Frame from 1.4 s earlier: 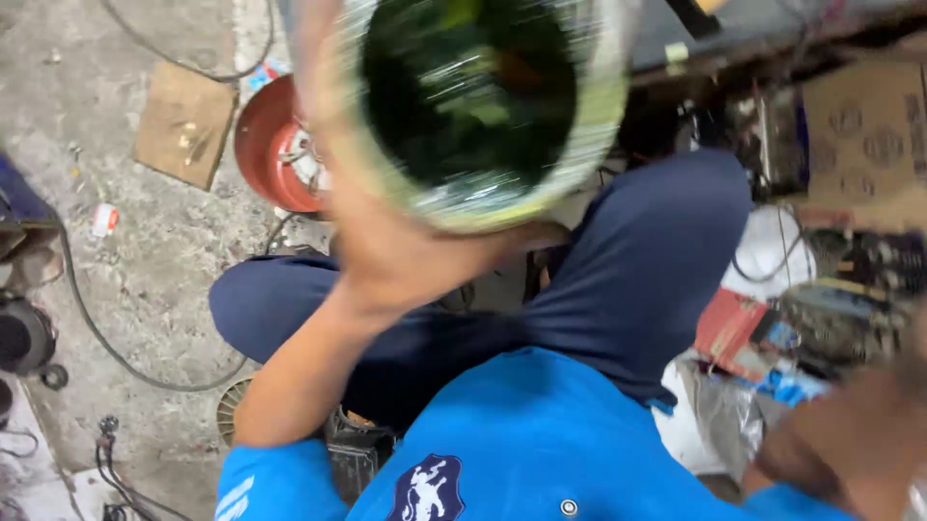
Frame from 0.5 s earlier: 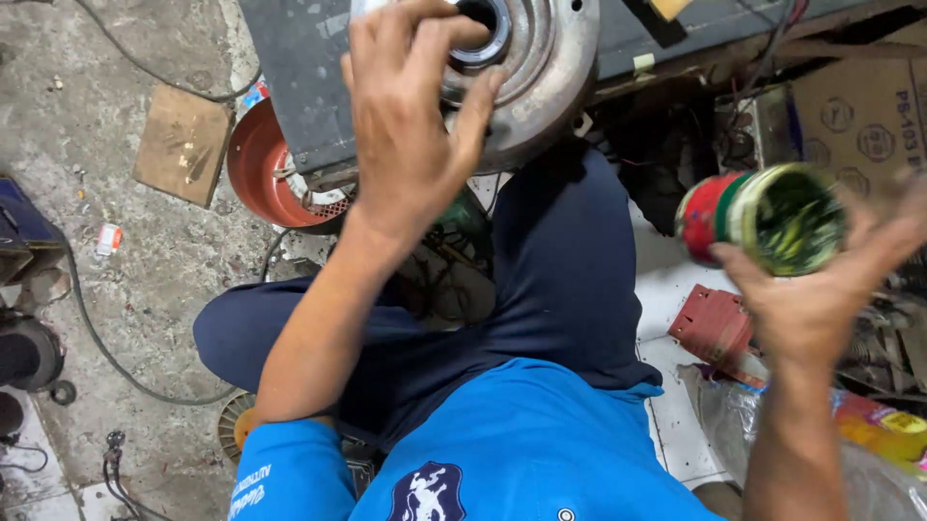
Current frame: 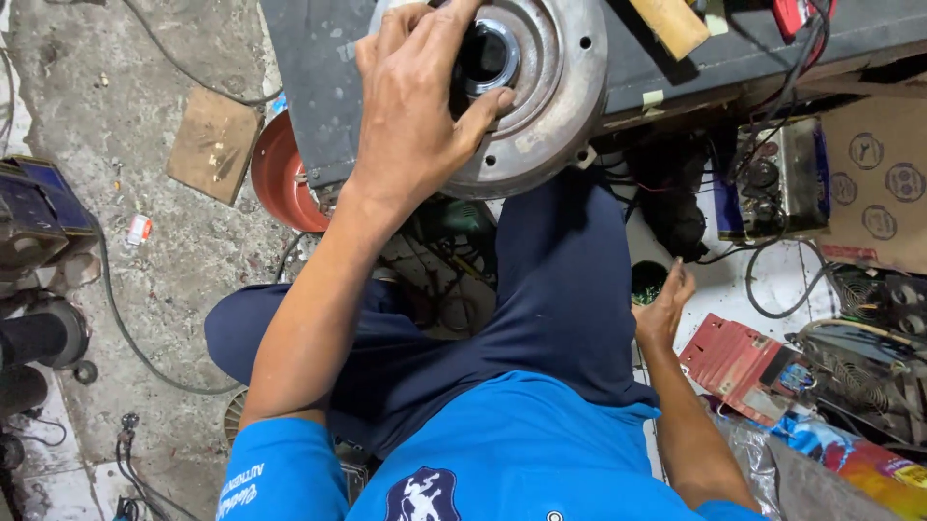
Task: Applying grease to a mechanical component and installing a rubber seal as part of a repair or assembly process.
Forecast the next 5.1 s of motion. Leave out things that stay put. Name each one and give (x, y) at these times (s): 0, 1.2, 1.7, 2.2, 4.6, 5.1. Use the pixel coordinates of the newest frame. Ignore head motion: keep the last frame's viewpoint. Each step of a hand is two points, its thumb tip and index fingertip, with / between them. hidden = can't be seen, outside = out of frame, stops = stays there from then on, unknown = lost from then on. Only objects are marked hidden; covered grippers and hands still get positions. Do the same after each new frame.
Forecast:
black rubber ring seal: (482, 55) (482, 55) (482, 55) (482, 55) (481, 103) (482, 91)
left hand: (505, 98)/outside (511, 92)/(491, 79) (520, 287)/(505, 280) (490, 293)/(501, 285) (511, 127)/(493, 129) (514, 124)/(494, 95)
right hand: (623, 293)/(680, 259) (616, 300)/(660, 269) (843, 225)/(869, 170) (900, 17)/(856, 3) unknown

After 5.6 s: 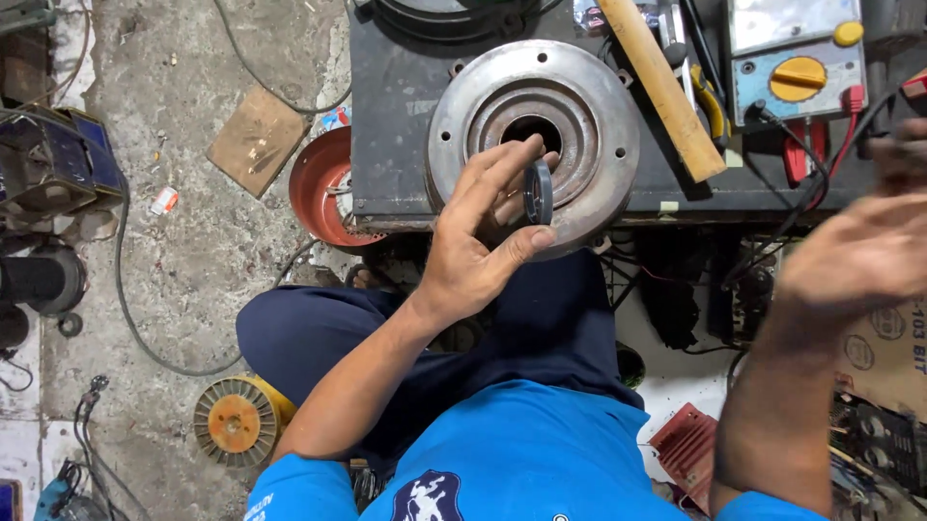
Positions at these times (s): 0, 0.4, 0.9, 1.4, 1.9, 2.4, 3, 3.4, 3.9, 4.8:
black rubber ring seal: (539, 192) (535, 198) (539, 208) (471, 157) (471, 170) (473, 179) (472, 181) (479, 183) (487, 182) (497, 185)
left hand: (553, 236)/(535, 142) (550, 237)/(537, 155) (548, 248)/(537, 163) (485, 189)/(458, 164) (465, 191)/(449, 174) (464, 199)/(449, 183) (465, 200)/(447, 185) (476, 206)/(446, 178) (486, 211)/(447, 177) (500, 211)/(481, 199)

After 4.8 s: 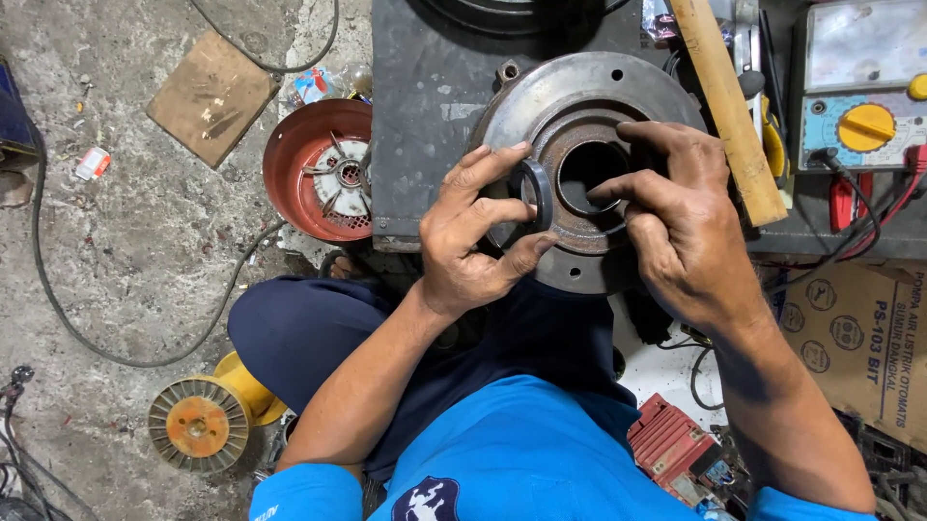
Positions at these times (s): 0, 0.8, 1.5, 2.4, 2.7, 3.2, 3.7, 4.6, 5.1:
black rubber ring seal: (532, 195) (536, 195) (540, 199) (568, 226) (571, 225) (580, 234) (575, 228) (570, 235) (567, 240)
left hand: (558, 242)/(531, 223) (560, 242)/(544, 219) (562, 242)/(548, 222) (587, 283)/(567, 252) (588, 282)/(570, 254) (581, 289)/(585, 229) (575, 283)/(572, 238) (582, 291)/(570, 257) (585, 298)/(571, 262)
right hand: (640, 215)/(599, 204) (627, 219)/(584, 183) (603, 205)/(567, 195) (642, 259)/(610, 218) (639, 254)/(603, 226) (644, 248)/(610, 230) (674, 260)/(706, 184) (624, 257)/(631, 233) (639, 253)/(626, 219)

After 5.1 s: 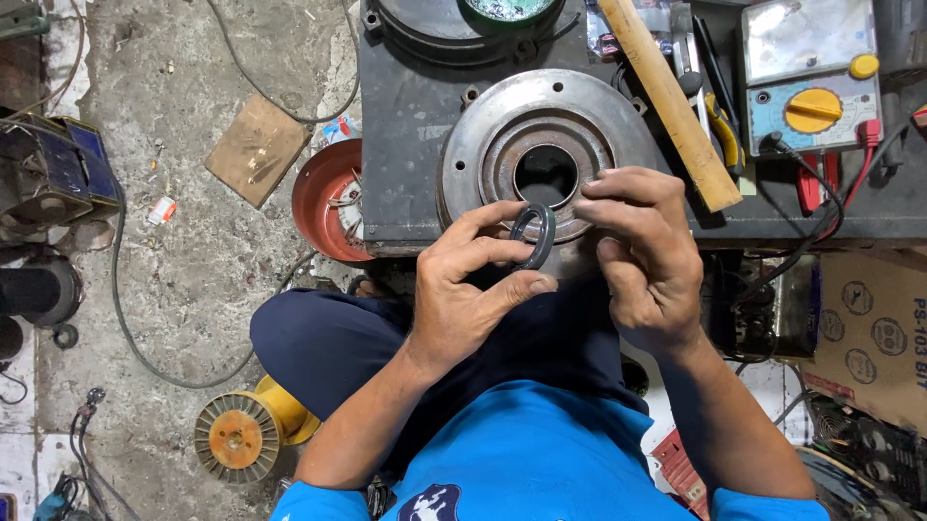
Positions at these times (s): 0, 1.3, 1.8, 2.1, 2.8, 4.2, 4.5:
black rubber ring seal: (532, 237) (541, 247) (531, 252) (535, 257) (540, 244) stops
left hand: (550, 289)/(539, 258) (557, 302)/(542, 275) (547, 296)/(539, 277) (548, 301)/(528, 283) (535, 291)/(543, 257) (543, 292)/(540, 261) (543, 293)/(539, 263)
right hand: (601, 246)/(581, 214) (557, 242)/(622, 205) (547, 252)/(579, 236) (536, 275)/(568, 276) (562, 266)/(583, 282) (598, 250)/(616, 212) (583, 246)/(585, 227)

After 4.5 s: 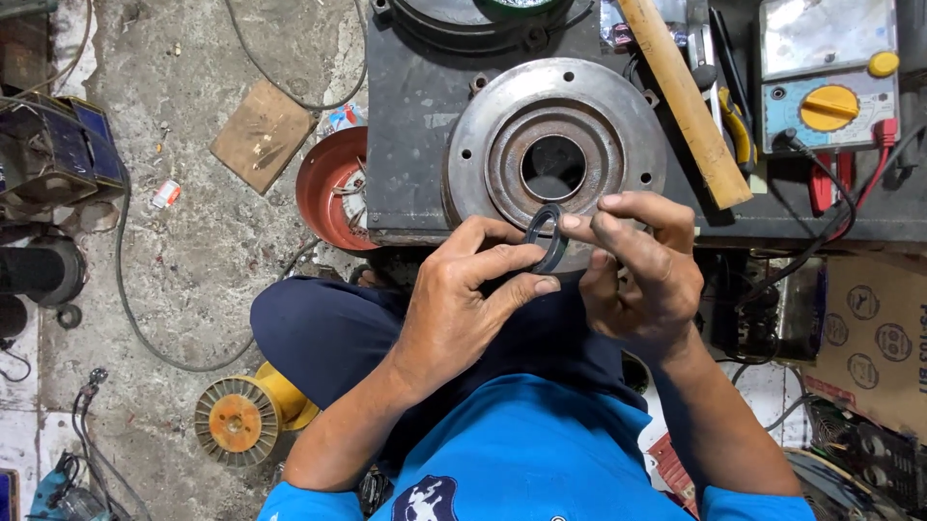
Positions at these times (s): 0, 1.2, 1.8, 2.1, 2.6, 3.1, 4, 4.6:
black rubber ring seal: (545, 239) (556, 247) (562, 250) (559, 250) (554, 252) (557, 250) (546, 237) (542, 240)
right hand: (592, 241)/(596, 221) (565, 235)/(659, 246) (563, 234)/(596, 219) (570, 237)/(585, 225) (565, 237)/(568, 240) (565, 234)/(617, 212) (577, 252)/(623, 181) (600, 250)/(637, 177)

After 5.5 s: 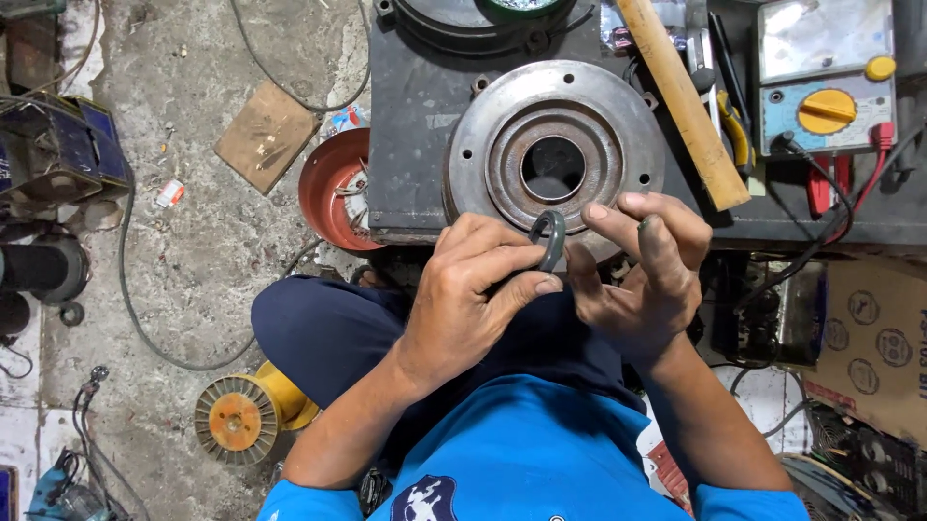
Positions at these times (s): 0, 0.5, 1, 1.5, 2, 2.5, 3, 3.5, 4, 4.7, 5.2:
black rubber ring seal: (546, 242) (552, 250) (568, 263) (561, 256) (553, 246) (556, 247) (546, 240) (548, 253) (553, 251) stops
left hand: (557, 290)/(548, 260) (564, 296)/(554, 271) (562, 310)/(567, 277) (555, 300)/(563, 269) (557, 295)/(553, 257) (555, 294)/(555, 259) (547, 287)/(549, 251) (548, 299)/(546, 267) (551, 296)/(551, 265) (554, 303)/(554, 273) (543, 300)/(558, 250)
right hand: (566, 239)/(649, 227) (562, 244)/(645, 232) (564, 236)/(646, 199) (554, 241)/(577, 229) (561, 255)/(560, 264) (592, 249)/(616, 190) (569, 258)/(575, 251) (564, 242)/(634, 243) (562, 225)/(657, 224) (551, 234)/(674, 167) (556, 234)/(667, 144)

